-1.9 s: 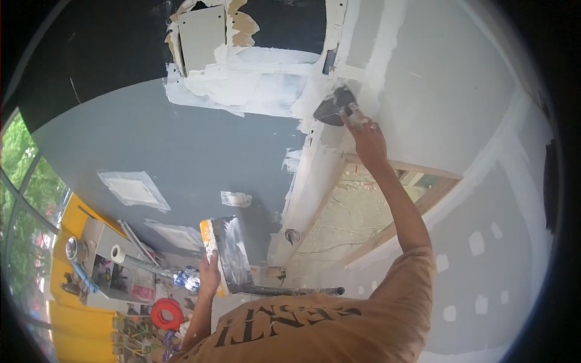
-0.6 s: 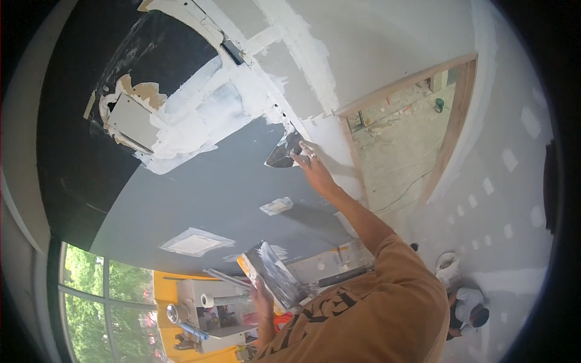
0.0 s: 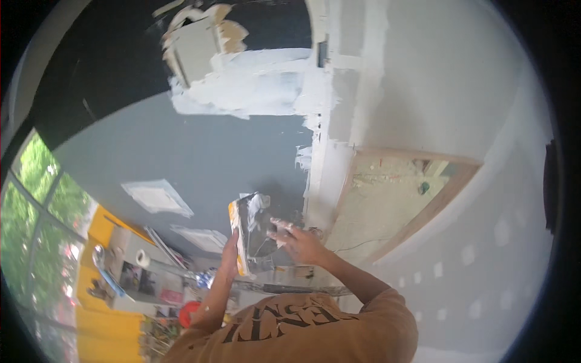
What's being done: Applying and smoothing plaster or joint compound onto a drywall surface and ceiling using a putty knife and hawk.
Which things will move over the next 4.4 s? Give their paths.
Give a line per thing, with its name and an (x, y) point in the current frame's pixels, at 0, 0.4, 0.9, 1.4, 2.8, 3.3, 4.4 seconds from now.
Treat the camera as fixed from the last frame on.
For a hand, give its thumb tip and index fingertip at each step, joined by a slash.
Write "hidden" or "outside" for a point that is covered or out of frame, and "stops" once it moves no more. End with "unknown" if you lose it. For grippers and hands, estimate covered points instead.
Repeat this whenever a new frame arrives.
wide taping knife with yellow grip: (250, 235) (211, 247) (194, 278) (185, 310) outside outside outside
putty knife: (267, 235) (275, 219) (208, 247) (193, 294) outside outside outside
left hand: (233, 229)/(245, 227) (193, 246)/(205, 241) (185, 285)/(186, 279) (170, 317)/(175, 309) outside outside outside
right hand: (290, 239)/(273, 228) (289, 230)/(276, 220) (221, 252)/(213, 250) (209, 281)/(189, 290) outside outside outside

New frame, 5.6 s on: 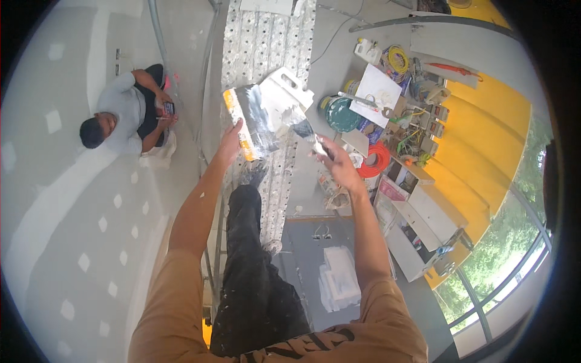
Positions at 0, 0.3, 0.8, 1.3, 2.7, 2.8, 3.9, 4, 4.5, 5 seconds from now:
wide taping knife with yellow grip: (251, 122) (296, 119) (407, 273) (411, 353) (391, 345) (390, 342) (384, 360) (385, 361) outside outside
putty knife: (307, 132) (336, 159) (409, 309) (420, 350) (333, 359) (331, 360) outside outside outside outside
left hand: (238, 117)/(243, 117) (280, 108)/(287, 109) (411, 274)/(416, 254) (420, 359)/(420, 347) (405, 349)/(398, 338) (404, 347)/(397, 336) (399, 360)/(389, 358) (400, 361)/(389, 359) outside outside
right hand: (319, 156)/(314, 136) (351, 194)/(351, 171) (397, 319)/(411, 324) (401, 351)/(414, 358) (328, 360)/(334, 357) (324, 361)/(330, 358) outside outside outside outside

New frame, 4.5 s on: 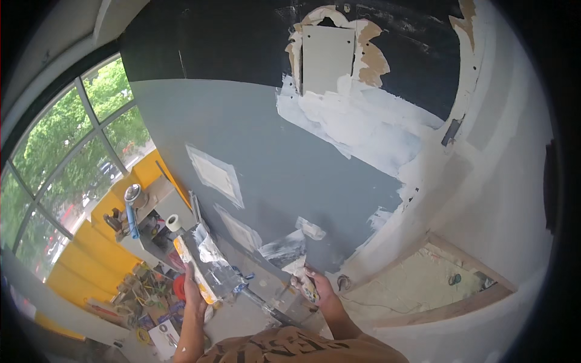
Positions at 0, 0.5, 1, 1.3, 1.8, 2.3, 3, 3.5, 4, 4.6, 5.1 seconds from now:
wide taping knife with yellow grip: (207, 264) (203, 263) (208, 266) (213, 276) (219, 277) (229, 280) (252, 260) (240, 264) (243, 262) (241, 253) (234, 273)
putty knife: (290, 257) (283, 267) (252, 282) (264, 278) (382, 143) (380, 73) (372, 75) (383, 76) (281, 245) (301, 315) (274, 299)
left hand: (187, 261)/(203, 255) (186, 260)/(200, 257) (190, 265)/(200, 258) (191, 273)/(203, 264) (193, 264)/(211, 265) (208, 268)/(224, 268) (229, 247)/(247, 249) (218, 251)/(236, 253) (220, 248)/(240, 250) (216, 250)/(232, 246) (212, 264)/(227, 256)
right hand: (308, 268)/(298, 264) (303, 283)/(287, 276) (273, 291)/(264, 284) (283, 288)/(273, 288) (390, 191)/(380, 164) (420, 97)/(394, 73) (408, 102)/(388, 82) (419, 102)/(398, 81) (317, 273)/(292, 246) (304, 344)/(301, 328) (284, 323)/(277, 308)

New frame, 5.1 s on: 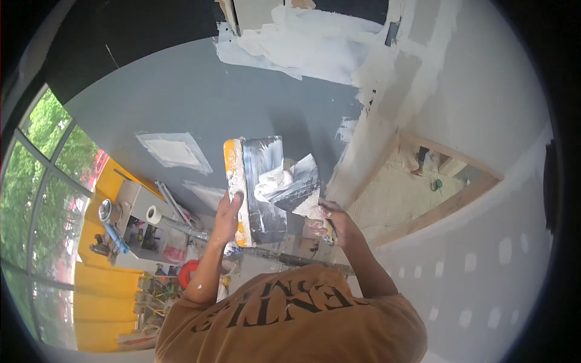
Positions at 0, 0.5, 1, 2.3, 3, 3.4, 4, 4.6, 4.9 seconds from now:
wide taping knife with yellow grip: (255, 191) (249, 200) (255, 205) (242, 211) (241, 202) (241, 206) (242, 195) (230, 169) (238, 171)
putty knife: (300, 192) (344, 113) (304, 7) outside (328, 4) outside (244, 176) (324, 178) (288, 202)
left hand: (234, 191)/(240, 181) (227, 194)/(244, 189) (231, 202)/(246, 197) (221, 209)/(234, 206) (220, 202)/(233, 198) (221, 203)/(234, 200) (224, 191)/(243, 184) (211, 173)/(217, 166) (219, 183)/(222, 172)
right hand: (319, 208)/(306, 199) (358, 142)/(351, 128) (338, 19)/(317, 7) outside (327, 32)/(327, 4) (321, 11)/outside (272, 201)/(257, 181) (334, 205)/(329, 184) (312, 220)/(296, 205)

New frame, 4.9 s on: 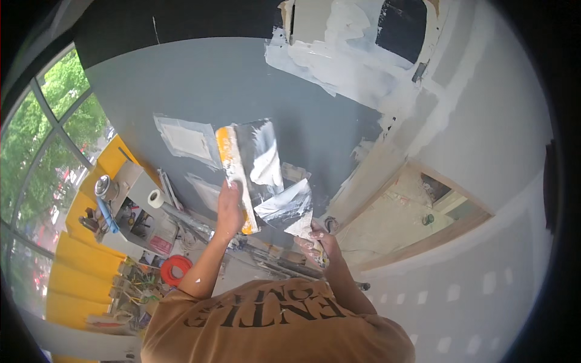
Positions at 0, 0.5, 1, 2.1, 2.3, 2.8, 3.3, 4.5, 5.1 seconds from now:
wide taping knife with yellow grip: (251, 174) (268, 184) (278, 202) (251, 190) (257, 188) (244, 203) (244, 211) (249, 206) (270, 191)
putty knife: (292, 212) (302, 197) (314, 185) (287, 200) (302, 189) (353, 25) outside (402, 3) (297, 184)
left hand: (231, 181)/(234, 172) (254, 190)/(255, 179) (263, 203)/(264, 196) (239, 194)/(237, 185) (239, 187)/(243, 176) (224, 199)/(234, 193) (225, 210)/(233, 205) (229, 201)/(240, 198) (252, 182)/(269, 179)
right hand: (312, 232)/(298, 217) (320, 221)/(307, 203) (334, 204)/(321, 186) (308, 217)/(295, 204) (324, 209)/(308, 194) (375, 62)/(358, 35) outside (435, 26)/(405, 4) (341, 196)/(306, 183)

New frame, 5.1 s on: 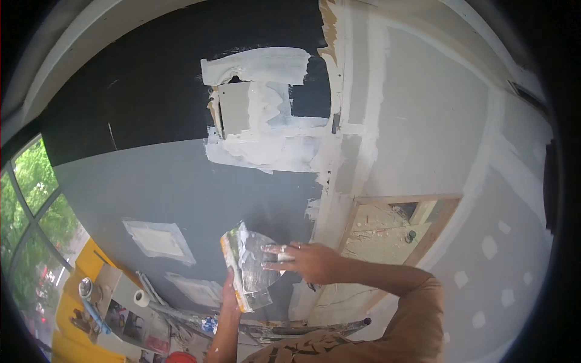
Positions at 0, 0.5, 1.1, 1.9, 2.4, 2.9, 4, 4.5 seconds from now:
wide taping knife with yellow grip: (244, 271) (215, 296) (222, 299) (221, 277) (221, 288) (230, 293) (238, 238) (272, 257)
putty knife: (262, 259) (244, 85) (244, 60) (245, 263) (296, 57) (294, 126) (313, 266) (305, 261)
left hand: (227, 268)/(241, 261) (199, 297)/(211, 289) (204, 301)/(215, 294) (205, 279)/(216, 274) (203, 287)/(215, 282) (214, 292)/(225, 288) (221, 249)/(218, 244) (261, 270)/(257, 259)
right hand: (303, 256)/(269, 256) (276, 95)/(252, 89) (262, 66)/(247, 63) (279, 266)/(252, 261) (296, 81)/(294, 57) (295, 149)/(292, 124) (333, 282)/(320, 275) (323, 277)/(308, 264)

